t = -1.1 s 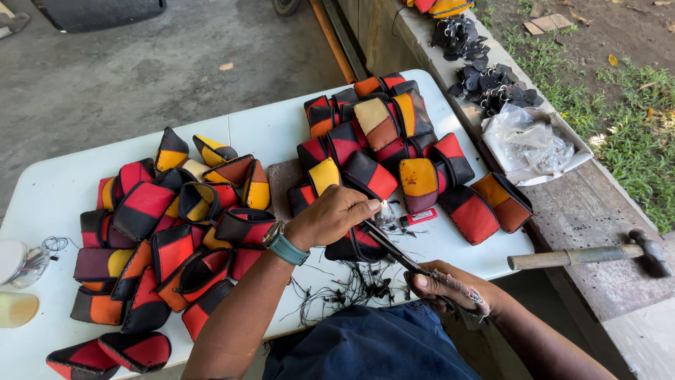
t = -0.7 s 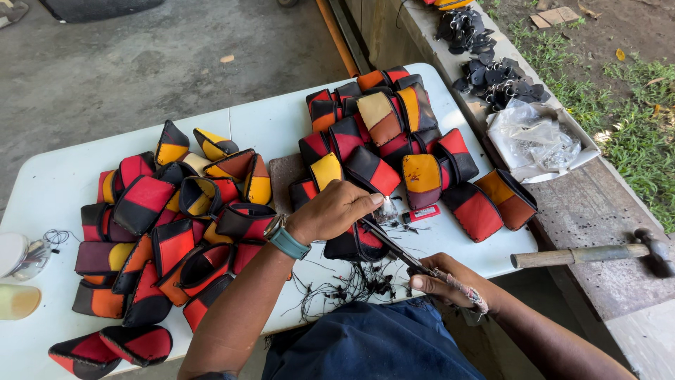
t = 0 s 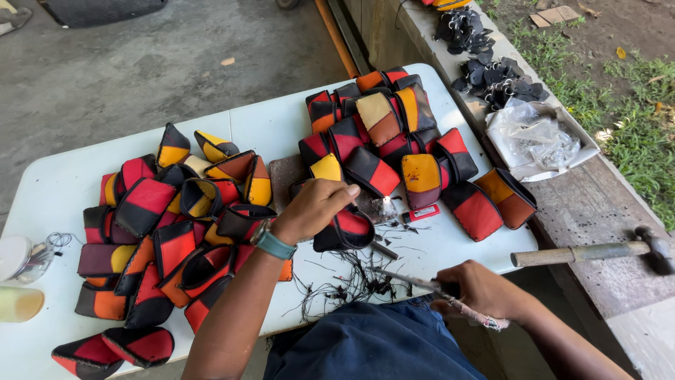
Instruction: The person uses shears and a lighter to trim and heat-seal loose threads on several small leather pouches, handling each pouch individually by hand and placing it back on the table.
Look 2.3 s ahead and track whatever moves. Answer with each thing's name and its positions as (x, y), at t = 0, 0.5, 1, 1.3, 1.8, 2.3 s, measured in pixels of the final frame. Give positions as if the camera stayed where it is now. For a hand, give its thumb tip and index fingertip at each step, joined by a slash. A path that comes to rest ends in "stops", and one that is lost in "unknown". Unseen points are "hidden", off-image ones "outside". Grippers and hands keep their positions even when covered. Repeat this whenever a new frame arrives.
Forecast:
shears with wrapped handles: (441, 291) (426, 266) (433, 258) stops
red and black leather pouch: (345, 231) (354, 223) (369, 253) (359, 279) (366, 249) (362, 243)
left hand: (356, 188)/(353, 203) (349, 230)/(335, 183) (350, 239)/(355, 209) (335, 299)/(349, 231) (365, 286)/(357, 222) (366, 251)/(354, 226)
right hand: (435, 308)/(451, 298) (451, 266)/(432, 248) (392, 283)/(365, 252) (369, 311)/(367, 274) (380, 263)/(382, 228) (372, 263)/(379, 229)

